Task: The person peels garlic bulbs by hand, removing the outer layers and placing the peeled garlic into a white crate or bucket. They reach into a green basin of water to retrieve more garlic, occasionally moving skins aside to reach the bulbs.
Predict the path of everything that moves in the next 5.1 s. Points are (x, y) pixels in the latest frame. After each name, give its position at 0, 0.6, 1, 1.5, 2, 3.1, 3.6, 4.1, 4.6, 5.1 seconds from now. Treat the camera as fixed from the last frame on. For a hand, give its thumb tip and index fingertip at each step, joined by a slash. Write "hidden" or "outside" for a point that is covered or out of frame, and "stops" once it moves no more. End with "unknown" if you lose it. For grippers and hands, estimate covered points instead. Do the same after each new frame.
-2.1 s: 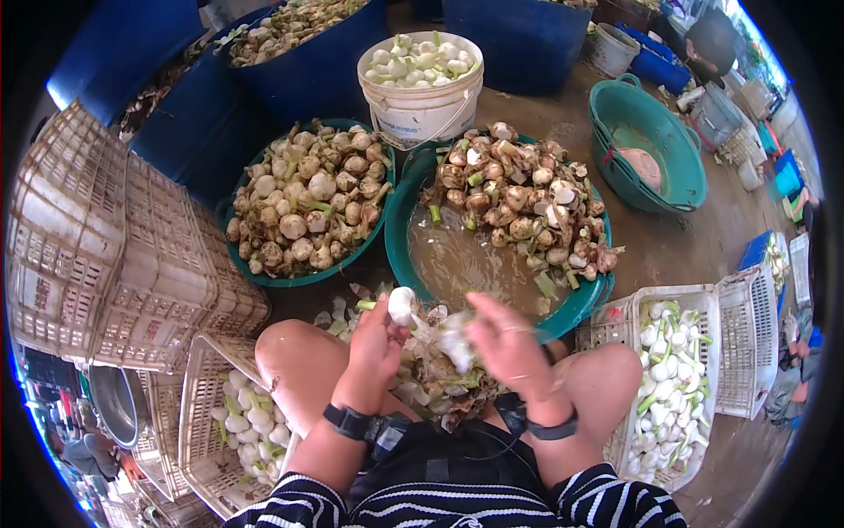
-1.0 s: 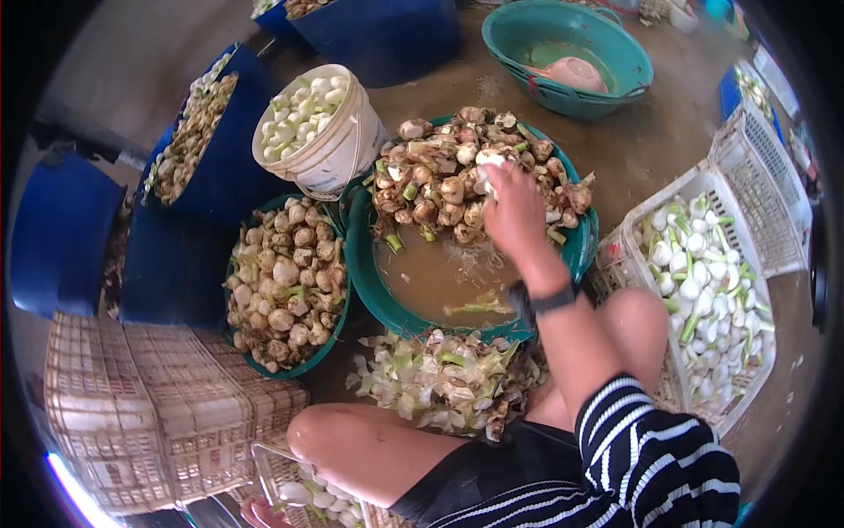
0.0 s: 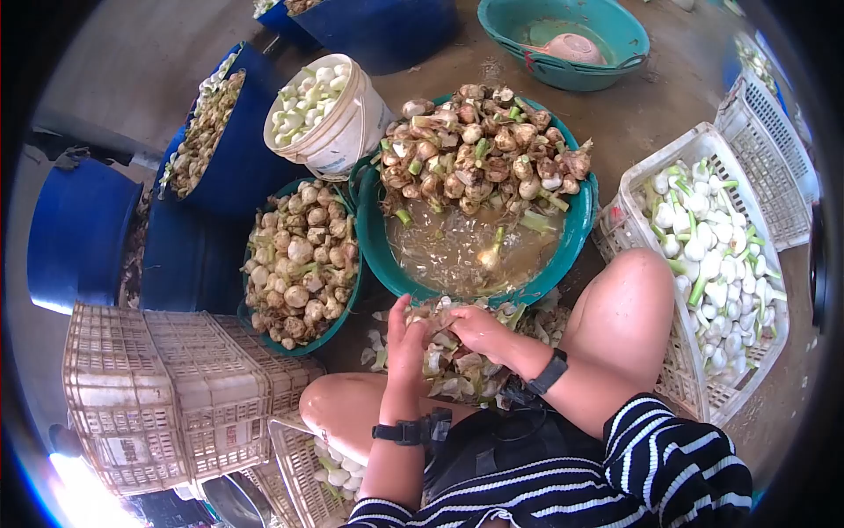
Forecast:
garlic bulb: (422, 319) (390, 319) (417, 323) hidden hidden hidden hidden hidden hidden hidden
garlic bulb: (489, 256) (489, 256) (489, 256) (472, 251) (399, 323) (394, 316) (384, 318) (398, 320) (397, 318) (405, 323)
left hand: (413, 312)/(415, 299) (375, 328)/(385, 318) (340, 325)/(379, 319) (381, 311)/(366, 287) (383, 304)/(392, 313) (369, 318)/(369, 318) (357, 315)/(364, 321) (375, 320)/(377, 331) (375, 323)/(379, 336) (356, 322)/(376, 319)
right hand: (439, 323)/(435, 332) (447, 342)/(445, 354) (436, 292)/(426, 294) (464, 242)/(479, 231) (416, 326)/(421, 326) (454, 362)/(455, 351) (461, 357)/(459, 348) (413, 330)/(414, 310) (427, 320)/(430, 317) (417, 303)/(408, 304)

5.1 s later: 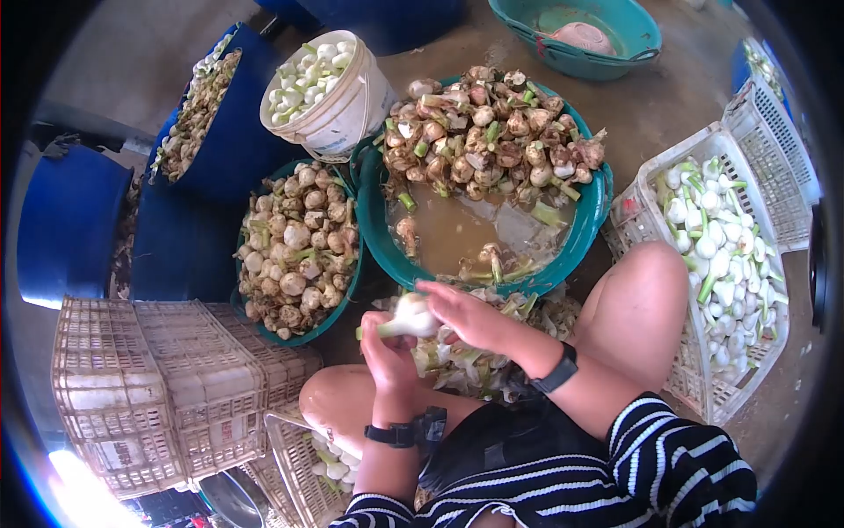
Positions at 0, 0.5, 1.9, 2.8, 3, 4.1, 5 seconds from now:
garlic bulb: (491, 255) (477, 252) (450, 309) (434, 319) (408, 302) (407, 310) (421, 314)
left hand: (363, 315)/(384, 311) (393, 287)/(409, 285) (412, 314)/(405, 285) (435, 321)/(427, 312) (385, 300)/(390, 306) (390, 310)/(388, 330) (392, 308)/(394, 317)
right hand: (432, 296)/(420, 295) (465, 256)/(472, 254) (465, 295)/(449, 292) (443, 318)/(441, 310) (469, 343)/(467, 338) (437, 314)/(445, 315) (447, 272)/(438, 273)

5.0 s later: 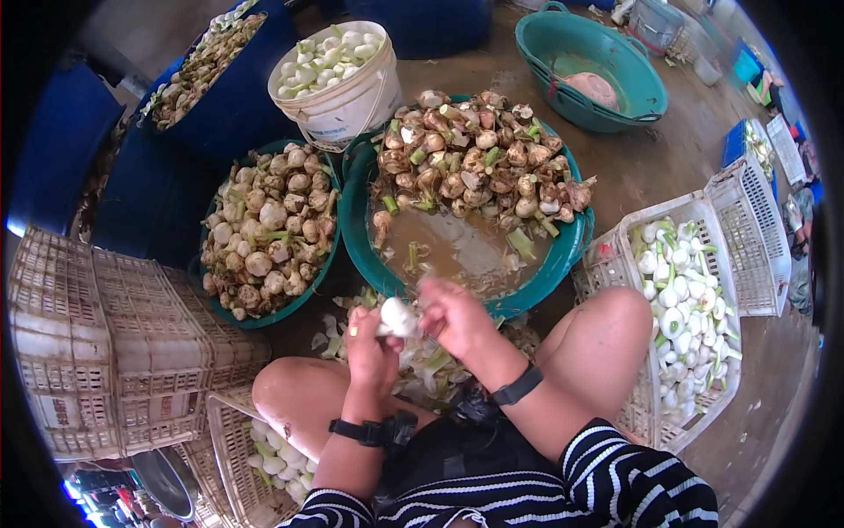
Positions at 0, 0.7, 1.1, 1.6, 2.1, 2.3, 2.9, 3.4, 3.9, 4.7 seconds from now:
garlic bulb: (382, 222) (381, 217) (358, 294) (409, 317) (424, 333) (355, 312) hidden hidden hidden hidden
garlic bulb: hidden hidden hidden hidden hidden hidden hidden (402, 300) (423, 315) (432, 328)
left hand: (372, 306)/(373, 315) (351, 292)/(361, 293) (336, 279)/(356, 280) (394, 297)/(409, 287) (415, 342)/(416, 314) (339, 315)/(354, 306) (232, 442)/(207, 431) (392, 273)/(393, 276) (419, 301)/(421, 287) (411, 341)/(420, 311)
right hand: (433, 279)/(423, 279) (374, 219)/(385, 224) (376, 294)/(378, 285) (424, 303)/(418, 321) (434, 305)/(423, 316) (489, 332)/(473, 323) (477, 163)/(475, 141) (415, 315)/(428, 317) (441, 325)/(442, 319) (455, 299)/(433, 304)

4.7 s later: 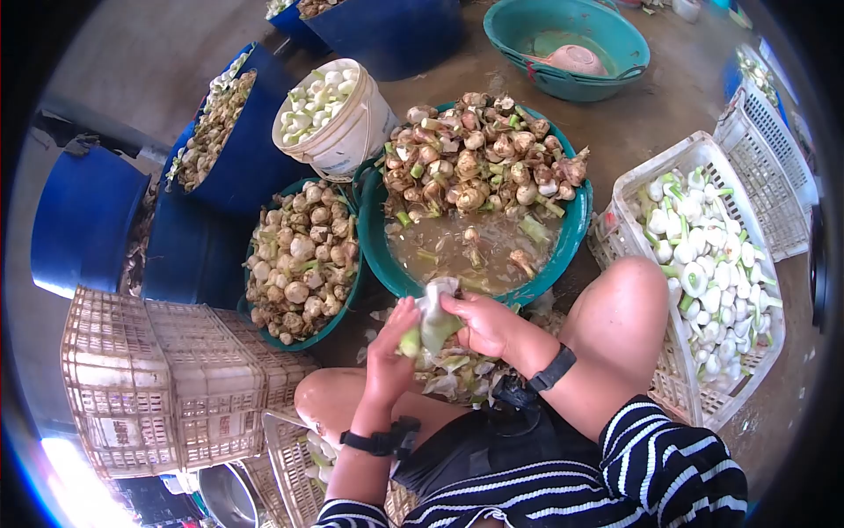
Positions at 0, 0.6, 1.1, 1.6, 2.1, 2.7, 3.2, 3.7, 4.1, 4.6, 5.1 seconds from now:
garlic bulb: (430, 321) (275, 413) hidden hidden hidden hidden hidden hidden hidden hidden hidden
garlic bulb: (472, 238) (472, 238) (440, 240) (423, 305) (434, 307) (395, 316) (612, 234) hidden hidden hidden hidden
garlic bulb: (521, 259) (521, 259) (521, 259) (521, 259) (521, 259) (521, 259) (470, 284) (416, 310) (424, 313) (438, 297) (387, 321)
left hand: (416, 335)/(415, 307) (287, 408)/(263, 397) (326, 327)/(322, 318) (412, 287)/(423, 282) (428, 323)/(431, 304) (372, 302)/(392, 303) (418, 288)/(467, 237) (412, 281)/(426, 288) (429, 291)/(436, 282) (438, 318)/(442, 298) (376, 310)/(389, 302)
right hand: (445, 292)/(428, 299) (475, 318)/(462, 309) (441, 253)/(445, 265) (439, 303)/(439, 320) (451, 291)/(439, 297) (436, 332)/(439, 307) (510, 264)/(516, 258) (449, 324)/(452, 324) (446, 296)/(441, 313) (454, 281)/(442, 290) (513, 260)/(493, 256)

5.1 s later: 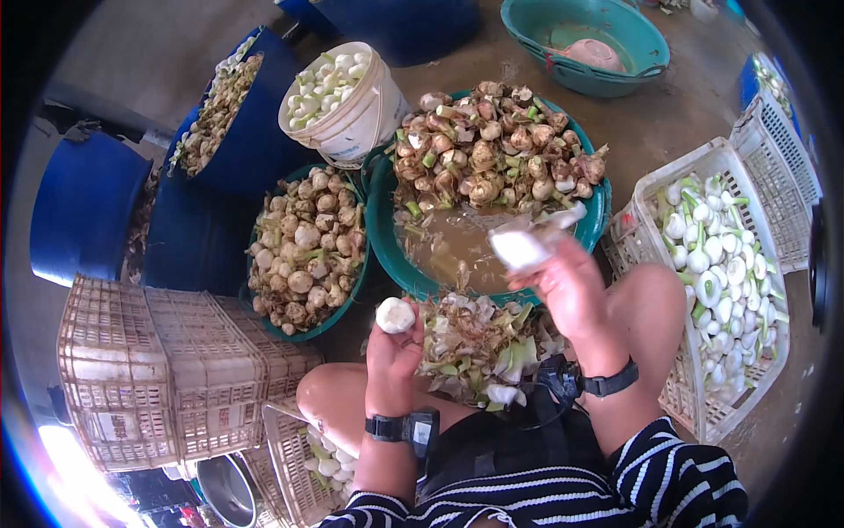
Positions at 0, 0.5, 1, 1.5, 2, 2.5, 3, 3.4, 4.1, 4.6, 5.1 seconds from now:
garlic bulb: hidden (470, 183) (398, 300) (419, 319) (402, 301) (357, 334) hidden hidden hidden hidden hidden
garlic bulb: hidden hidden hidden hidden hidden hidden (425, 245) (429, 303) (429, 312) (432, 299) (383, 320)
left hand: (385, 306)/(398, 298) (262, 428)/(244, 419) (407, 287)/(398, 286) (416, 303)/(419, 283) (387, 301)/(388, 294) (318, 329)/(332, 336) (315, 328)/(312, 326) (424, 275)/(432, 276) (420, 280)/(443, 286) (417, 301)/(422, 290) (355, 306)/(375, 304)
right hand: (538, 263)/(516, 258) (482, 192)/(476, 175) (428, 315)/(425, 313) (438, 310)/(437, 316) (447, 329)/(440, 332) (400, 325)/(404, 295) (442, 254)/(446, 256) (441, 316)/(450, 316) (449, 304)/(446, 310) (454, 289)/(439, 294) (543, 235)/(520, 241)

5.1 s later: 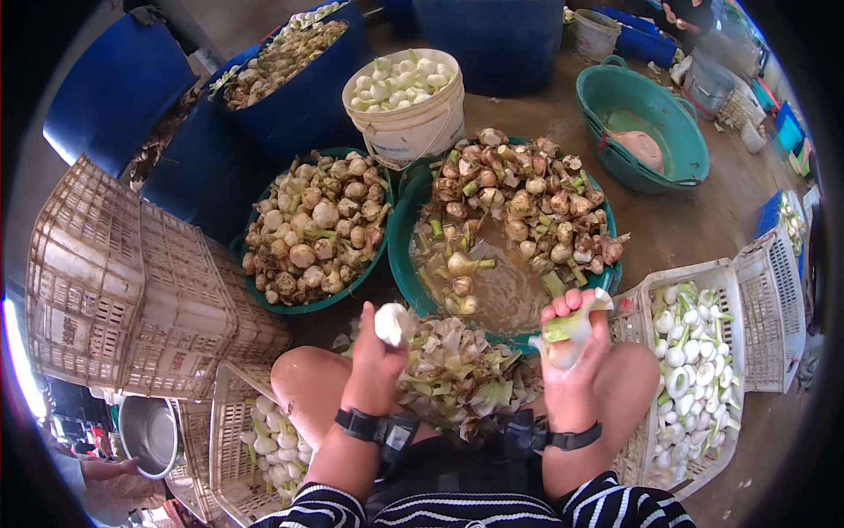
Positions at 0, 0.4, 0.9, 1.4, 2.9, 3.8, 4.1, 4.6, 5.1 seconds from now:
garlic bulb: (392, 323) (370, 332) hidden hidden hidden hidden hidden hidden hidden
garlic bulb: (466, 305) (461, 305) (457, 305) (437, 327) hidden hidden hidden hidden hidden
garlic bulb: (462, 285) (462, 285) (462, 285) (462, 285) (470, 298) (450, 330) (461, 337) (404, 298) (404, 310)
left hand: (370, 301)/(389, 305) (326, 309)/(344, 320) (289, 346)/(293, 347) (439, 309)/(442, 309) (187, 379)/(183, 362) (442, 314)/(448, 313) (451, 354)/(458, 319) (385, 298)/(388, 302) (383, 298)/(384, 307)
right hand: (579, 296)/(561, 294) (457, 293)/(441, 303) (458, 303)/(463, 291) (454, 341)/(462, 343) (471, 296)/(466, 289) (458, 326)/(457, 337) (464, 319)/(460, 329) (451, 377)/(452, 360) (445, 384)/(436, 372)

